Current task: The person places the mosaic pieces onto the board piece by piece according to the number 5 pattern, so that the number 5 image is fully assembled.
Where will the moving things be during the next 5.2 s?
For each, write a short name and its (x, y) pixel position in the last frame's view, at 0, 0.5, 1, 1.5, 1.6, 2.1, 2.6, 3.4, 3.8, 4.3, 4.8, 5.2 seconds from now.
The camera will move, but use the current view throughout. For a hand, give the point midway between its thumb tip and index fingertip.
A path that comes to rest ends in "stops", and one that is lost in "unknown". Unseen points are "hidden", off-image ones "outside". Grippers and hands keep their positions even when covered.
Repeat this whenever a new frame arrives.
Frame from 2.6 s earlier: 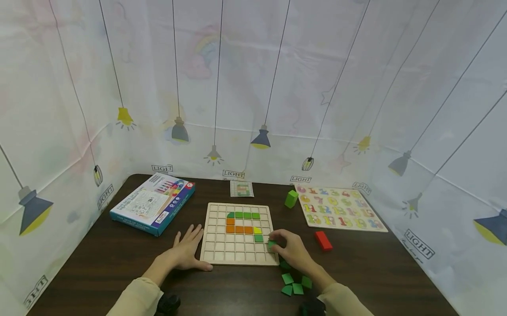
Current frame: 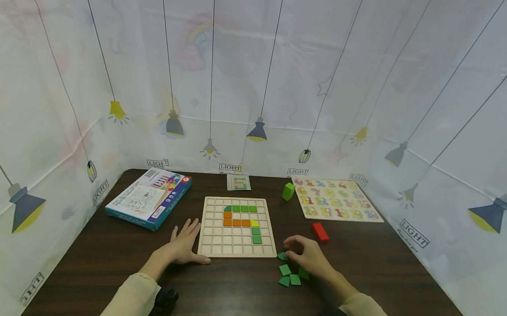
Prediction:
green quarter-circle tile: (283, 256) (283, 255) (282, 255) (275, 248) (272, 247) (260, 246) stops
right hand: (292, 246) (290, 249) (288, 249) (281, 242) (278, 241) (267, 242) (264, 242) (267, 240) (280, 246) (297, 259) (302, 270) (302, 272)

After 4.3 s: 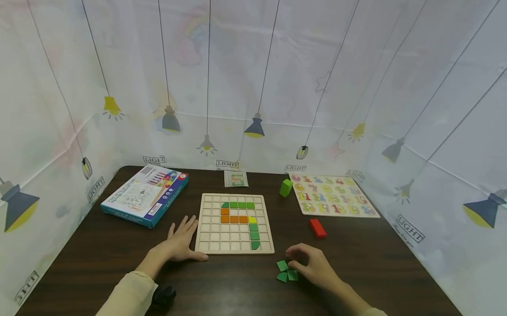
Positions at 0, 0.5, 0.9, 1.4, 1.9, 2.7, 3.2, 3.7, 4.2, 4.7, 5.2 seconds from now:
green square tile: (292, 275) (292, 275) (292, 275) (291, 274) (285, 258) (256, 242) (247, 243) stops
right hand: (294, 255) (300, 266) (300, 268) (299, 268) (293, 253) (264, 237) (256, 237) (254, 239) (270, 235) (285, 247) (288, 256)

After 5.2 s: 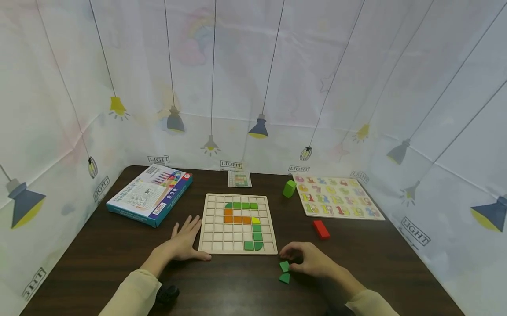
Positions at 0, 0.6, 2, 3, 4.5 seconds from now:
green square tile: (284, 266) (283, 265) (251, 242) (238, 245) (239, 246)
right hand: (292, 257) (291, 259) (261, 236) (248, 238) (281, 250)

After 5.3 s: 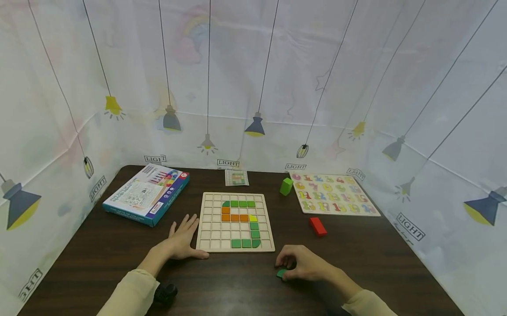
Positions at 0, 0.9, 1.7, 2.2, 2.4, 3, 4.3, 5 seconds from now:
green quarter-circle tile: (281, 273) (281, 264) (277, 252) (266, 239) (256, 236) (233, 240) (226, 242) (226, 243)
right hand: (287, 267) (286, 260) (286, 246) (274, 234) (265, 232) (242, 234) (238, 235) (273, 235)

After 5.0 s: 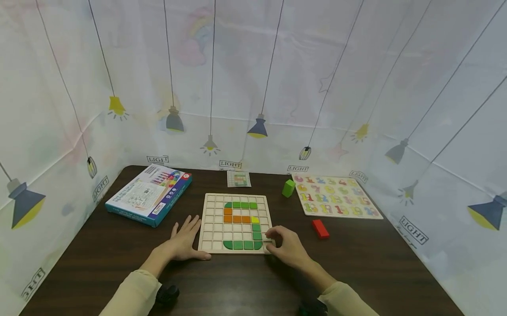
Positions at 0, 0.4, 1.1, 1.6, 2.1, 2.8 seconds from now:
light green square tile: hidden hidden (306, 261) (306, 263) (300, 254) (259, 236)
right hand: (275, 237) (299, 242) (313, 254) (314, 260) (308, 250) (272, 231)

